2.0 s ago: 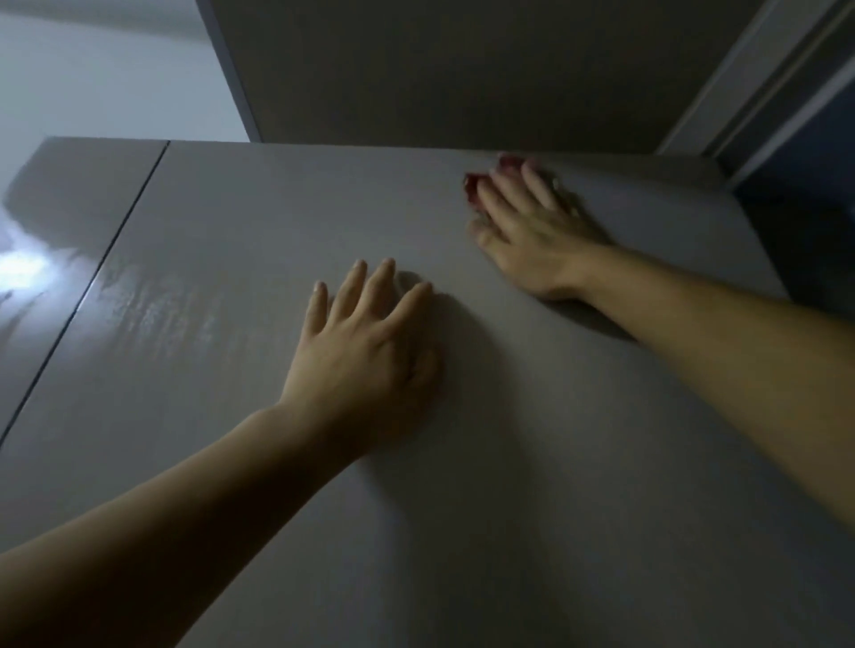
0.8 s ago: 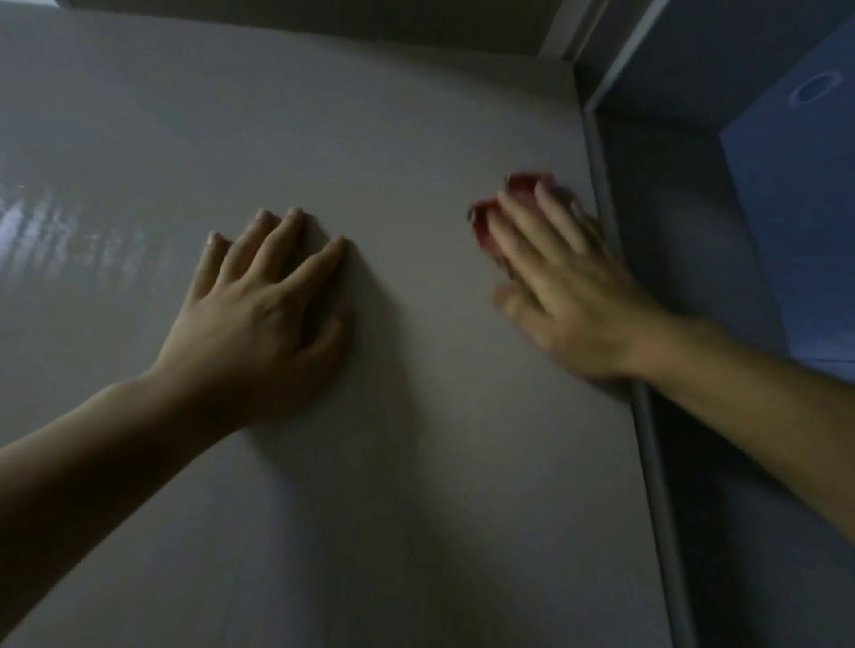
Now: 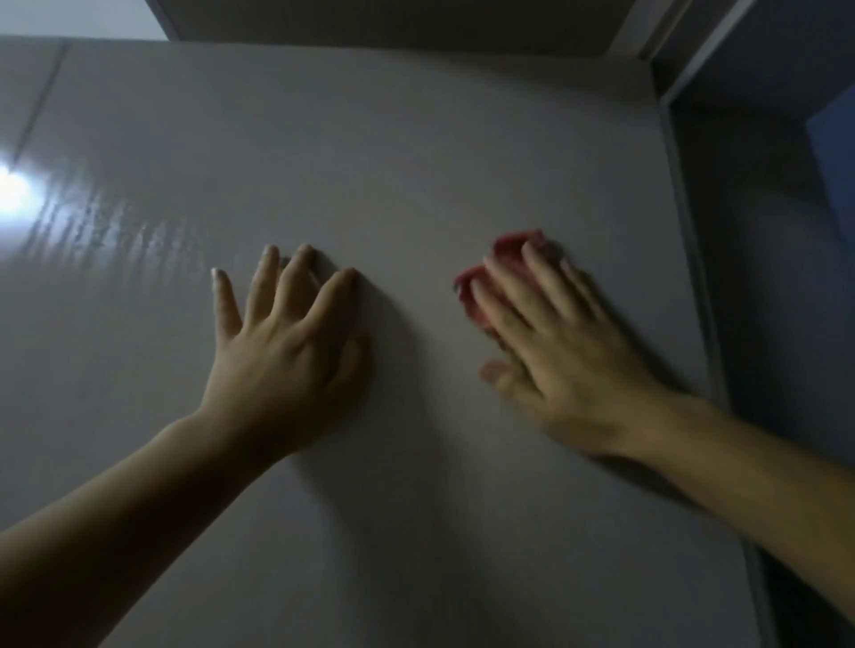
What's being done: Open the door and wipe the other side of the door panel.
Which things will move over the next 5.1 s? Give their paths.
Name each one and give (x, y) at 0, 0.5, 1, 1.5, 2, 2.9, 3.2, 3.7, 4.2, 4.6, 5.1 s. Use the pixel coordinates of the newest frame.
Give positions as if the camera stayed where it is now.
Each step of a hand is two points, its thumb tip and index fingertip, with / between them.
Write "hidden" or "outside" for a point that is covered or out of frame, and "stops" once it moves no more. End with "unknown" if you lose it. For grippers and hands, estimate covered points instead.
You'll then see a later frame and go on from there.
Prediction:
red cleaning cloth: (508, 278) (424, 243) (391, 174) (370, 125) (252, 150) (76, 214) (123, 129) (46, 127) outside outside outside
left hand: (368, 335)/(351, 268) (331, 340)/(322, 265) (246, 348)/(254, 274) (238, 351)/(254, 273) (135, 335)/(151, 263) outside/(3, 284) outside outside outside outside outside
right hand: (484, 360)/(483, 281) (414, 311)/(408, 245) (366, 231)/(376, 171) (330, 171)/(357, 121) (213, 202)/(242, 145) (44, 299)/(57, 212) (77, 191)/(114, 117) (1, 180)/(44, 125) outside outside outside

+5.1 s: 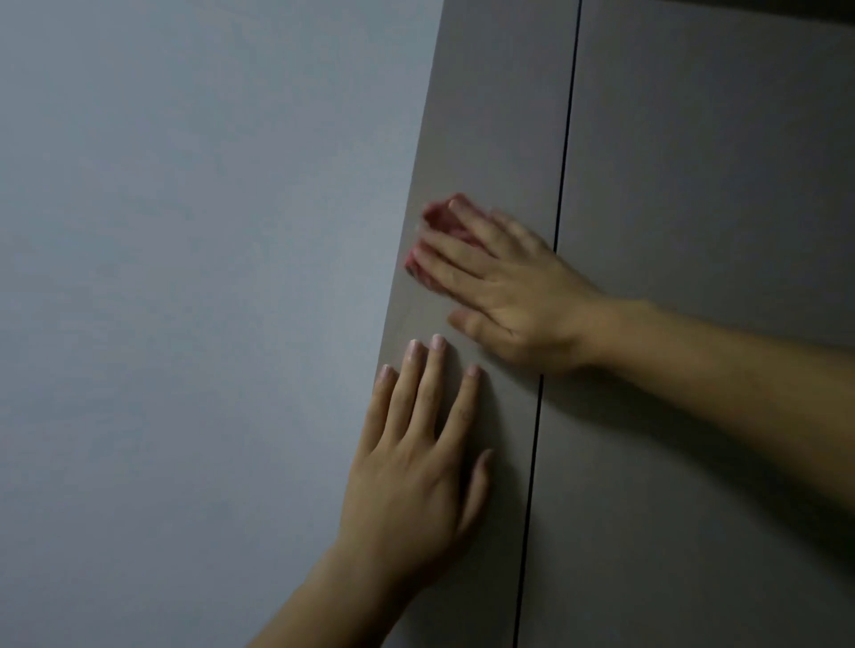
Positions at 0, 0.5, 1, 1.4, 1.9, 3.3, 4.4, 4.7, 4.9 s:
red cleaning cloth: (445, 242) (499, 278) (429, 231) (485, 210) (551, 297) (399, 390) (661, 343) (639, 435) (758, 254)
left hand: (480, 447)/(466, 366) (471, 458)/(457, 377) (449, 528)/(443, 435) (450, 525)/(441, 436) (451, 527)/(441, 437) outside/(375, 643) (542, 605)/(526, 500) (595, 573)/(575, 472) (623, 539)/(600, 448)
right hand: (442, 307)/(412, 238) (499, 340)/(474, 274) (432, 284)/(406, 219) (474, 264)/(462, 200) (529, 369)/(527, 284) (393, 475)/(373, 388) (645, 410)/(625, 334) (648, 517)/(604, 439) (730, 313)/(712, 243)

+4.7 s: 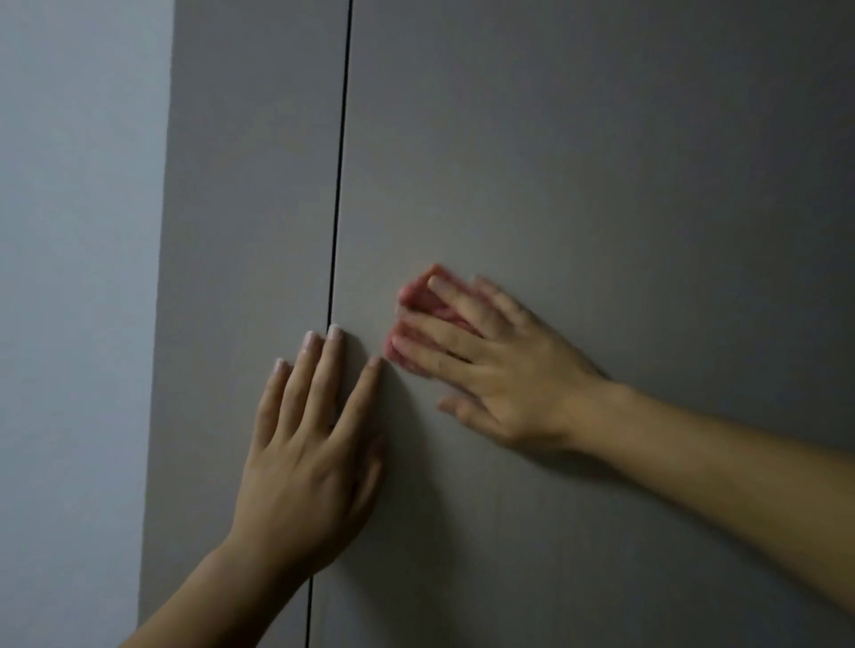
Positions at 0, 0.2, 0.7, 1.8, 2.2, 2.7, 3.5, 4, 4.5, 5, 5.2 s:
red cleaning cloth: (433, 319) (545, 125) (589, 181) (690, 281) (693, 370) (817, 282) outside outside outside outside outside
left hand: (379, 441)/(368, 359) (404, 411)/(392, 334) (457, 399)/(452, 323) (579, 401)/(557, 327) (638, 414)/(622, 340) (710, 419)/(700, 346) (756, 421)/(732, 352) (761, 420)/(738, 350) (761, 426)/(738, 350) (772, 622)/(742, 525) (770, 623)/(733, 526)
right hand: (437, 392)/(401, 327) (516, 191)/(513, 118) (549, 257)/(557, 177) (674, 344)/(661, 274) (691, 429)/(668, 364) (787, 345)/(786, 275) outside outside outside (854, 530)/outside (843, 571)/(850, 499)

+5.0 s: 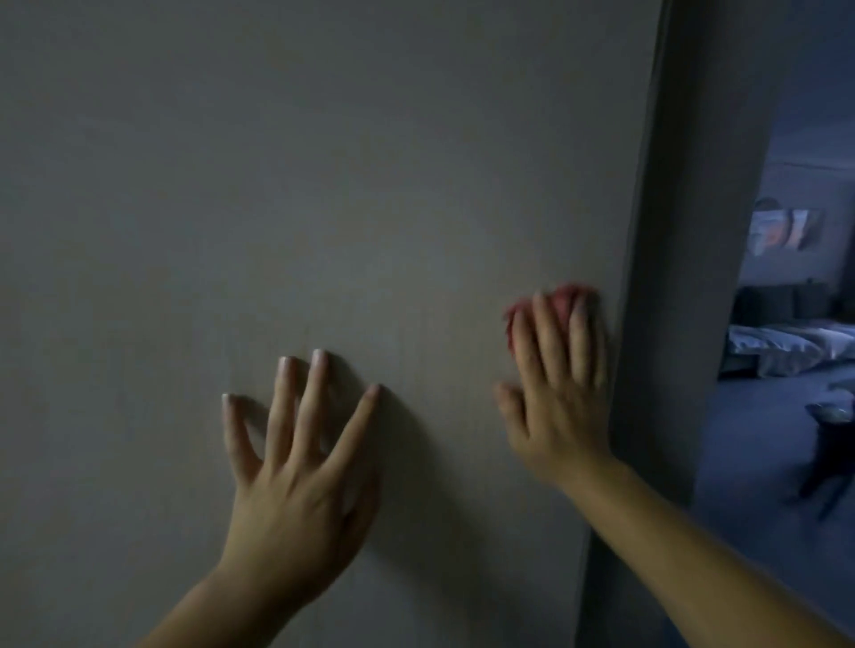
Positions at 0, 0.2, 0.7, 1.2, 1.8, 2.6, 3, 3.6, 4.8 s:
red cleaning cloth: (550, 325) (522, 373) (480, 305) (558, 325) (400, 419) (284, 374) (265, 293) (174, 444) outside
left hand: (370, 472)/(366, 386) (377, 473)/(368, 389) (376, 471)/(371, 384) (377, 461)/(367, 383) (333, 479)/(298, 399) (180, 485)/(134, 397) (112, 498)/(63, 406) outside outside
right hand: (495, 379)/(521, 307) (483, 417)/(493, 350) (445, 367)/(450, 292) (522, 380)/(530, 314) (392, 484)/(364, 418) (273, 455)/(237, 380) (239, 382)/(215, 291) (181, 516)/(112, 467) outside

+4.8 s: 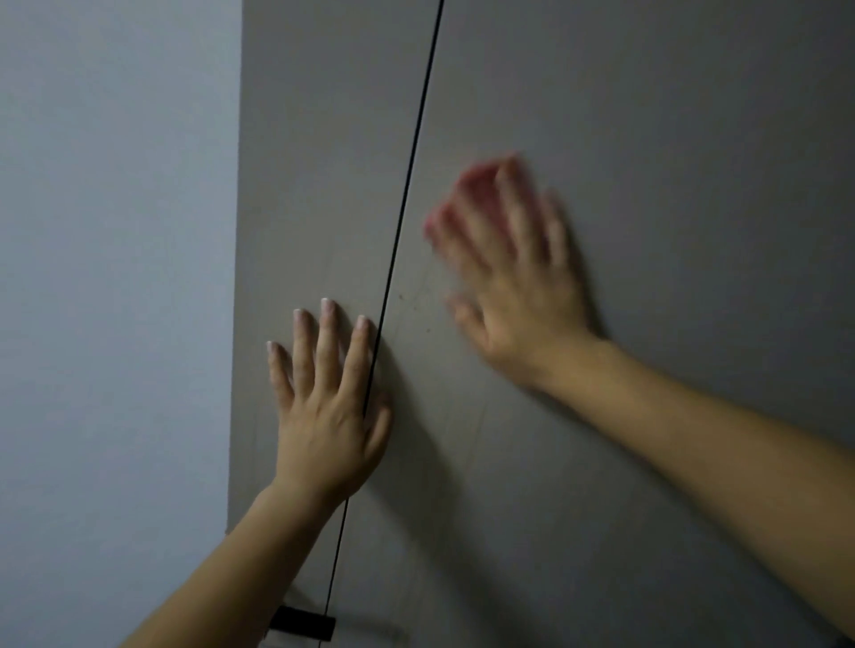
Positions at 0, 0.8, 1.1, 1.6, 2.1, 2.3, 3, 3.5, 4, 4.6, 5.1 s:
red cleaning cloth: (480, 214) (442, 128) (369, 305) (297, 312) (267, 324) (255, 322) (335, 438) (239, 392) (289, 448) (447, 429) (514, 465)
left hand: (384, 395)/(358, 319) (335, 421)/(294, 347) (317, 439)/(281, 363) (284, 490)/(270, 410) (290, 510)/(271, 444) (297, 508)/(274, 446) (291, 564)/(278, 489) (272, 568)/(265, 497) (288, 554)/(281, 484) (328, 554)/(322, 485) (404, 566)/(410, 497)
right hand: (448, 292)/(438, 210) (408, 213)/(404, 123) (368, 368)/(334, 306) (302, 360)/(260, 309) (277, 368)/(238, 323) (263, 384)/(228, 329) (334, 481)/(319, 420) (243, 428)/(214, 373) (291, 483)/(262, 430) (430, 470)/(431, 398) (473, 496)/(495, 431)

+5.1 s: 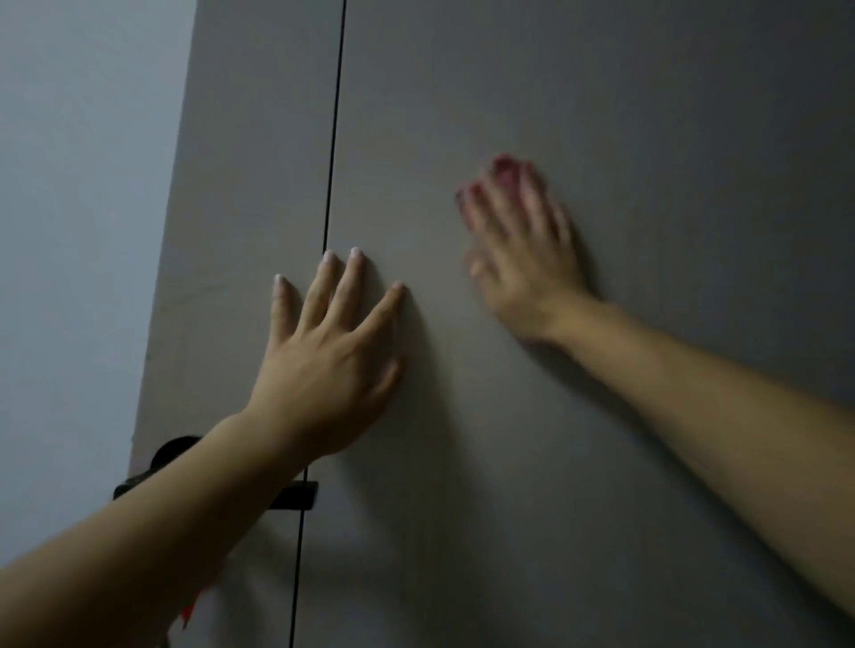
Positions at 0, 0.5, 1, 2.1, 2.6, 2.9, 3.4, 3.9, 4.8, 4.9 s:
red cleaning cloth: (497, 195) (546, 264) (612, 260) (757, 187) (778, 254) outside (848, 342) (846, 418) (677, 342) (701, 298)
left hand: (406, 356)/(397, 283) (478, 363)/(464, 293) (575, 362)/(553, 288) (581, 345)/(552, 273) (631, 388)/(607, 314) (650, 415)/(625, 339) (646, 483)/(632, 407) (649, 489)/(629, 410) (562, 482)/(534, 400) (568, 485)/(535, 399)
right hand: (467, 254)/(469, 190) (529, 332)/(520, 264) (607, 318)/(587, 261) (718, 216)/(735, 171) (723, 290)/(743, 238) (812, 273)/(832, 232) (797, 368)/(822, 323) (802, 457)/(825, 400) (656, 395)/(647, 331) (657, 344)/(669, 283)

